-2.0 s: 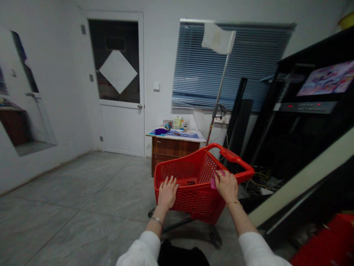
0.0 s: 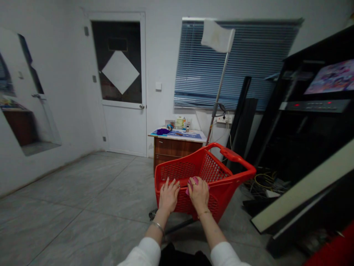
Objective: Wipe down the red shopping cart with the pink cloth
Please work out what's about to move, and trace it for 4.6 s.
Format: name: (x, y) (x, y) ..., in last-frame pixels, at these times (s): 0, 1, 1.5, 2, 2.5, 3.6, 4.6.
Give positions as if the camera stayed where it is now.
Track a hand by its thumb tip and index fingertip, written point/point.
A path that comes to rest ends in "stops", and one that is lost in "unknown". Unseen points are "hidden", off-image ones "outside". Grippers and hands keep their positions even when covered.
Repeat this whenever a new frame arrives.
pink cloth: (192, 184) (213, 182) (188, 187) (218, 180) (212, 185) (223, 178) (226, 180)
right hand: (189, 184)/(190, 179) (212, 178)/(212, 174) (186, 185)/(188, 180) (218, 176)/(220, 173) (211, 180)/(211, 175) (223, 175)/(225, 173) (224, 178)/(225, 175)

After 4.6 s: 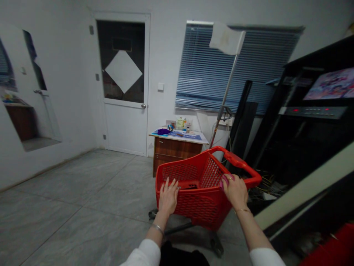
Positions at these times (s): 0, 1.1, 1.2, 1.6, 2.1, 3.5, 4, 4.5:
pink cloth: (225, 182) (197, 189) (188, 190) (226, 180) (187, 191) (192, 190) (225, 180) (190, 191)
right hand: (223, 179)/(225, 176) (197, 185)/(199, 179) (188, 187)/(189, 180) (225, 178)/(227, 173) (186, 188)/(187, 181) (194, 186)/(195, 180) (226, 178)/(228, 173) (192, 188)/(192, 180)

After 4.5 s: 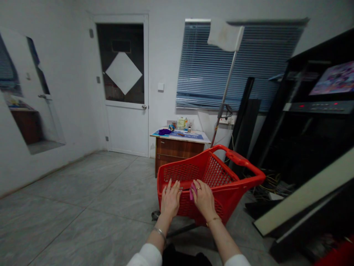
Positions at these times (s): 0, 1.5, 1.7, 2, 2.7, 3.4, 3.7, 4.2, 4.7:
pink cloth: (193, 191) (189, 192) (227, 180) (204, 188) (216, 184) (226, 181) (190, 191) (229, 181) (192, 190)
right hand: (195, 188)/(195, 181) (191, 188)/(191, 181) (225, 178)/(227, 173) (205, 183)/(205, 178) (217, 180)/(218, 175) (229, 177)/(230, 172) (189, 190)/(192, 181) (230, 177)/(231, 172) (193, 187)/(193, 181)

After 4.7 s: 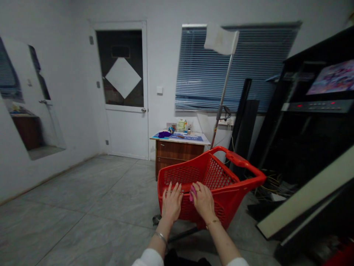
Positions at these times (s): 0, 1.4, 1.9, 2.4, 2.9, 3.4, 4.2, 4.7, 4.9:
pink cloth: (193, 194) (202, 190) (226, 182) (188, 192) (226, 183) (206, 189) (197, 194) (206, 190) (188, 194)
right hand: (194, 191)/(194, 184) (202, 189)/(202, 181) (225, 180)/(225, 176) (186, 193)/(186, 186) (228, 179)/(229, 175) (207, 185)/(207, 181) (199, 190)/(198, 183) (207, 186)/(208, 181) (188, 191)/(188, 185)

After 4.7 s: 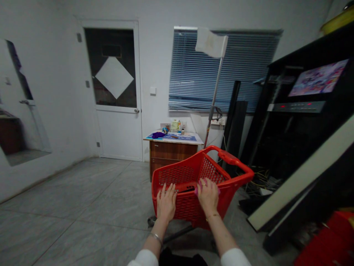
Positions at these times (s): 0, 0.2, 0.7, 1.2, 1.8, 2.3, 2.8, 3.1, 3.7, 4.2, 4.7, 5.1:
pink cloth: (199, 188) (182, 193) (221, 181) (193, 191) (184, 193) (222, 181) (184, 193) (221, 180) (199, 190) (191, 192) (223, 179) (183, 194)
right hand: (200, 184)/(201, 179) (182, 190)/(182, 184) (223, 176)/(224, 173) (195, 186)/(195, 181) (186, 191)/(186, 184) (224, 176)/(225, 172) (185, 190)/(185, 184) (222, 175)/(223, 172) (201, 185)/(200, 180) (193, 187)/(194, 181) (224, 175)/(225, 171) (185, 190)/(185, 183)

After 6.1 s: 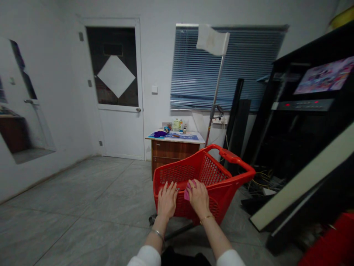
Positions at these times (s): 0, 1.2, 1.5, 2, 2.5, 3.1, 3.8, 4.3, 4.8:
pink cloth: (189, 191) (220, 180) (186, 190) (215, 180) (207, 185) (183, 192) (203, 187) (217, 182) (183, 192)
right hand: (190, 188)/(190, 181) (218, 176)/(222, 172) (185, 189)/(185, 182) (215, 178)/(216, 174) (208, 183)/(207, 178) (184, 188)/(184, 182) (204, 183)/(203, 179) (217, 177)/(217, 175) (182, 191)/(182, 184)

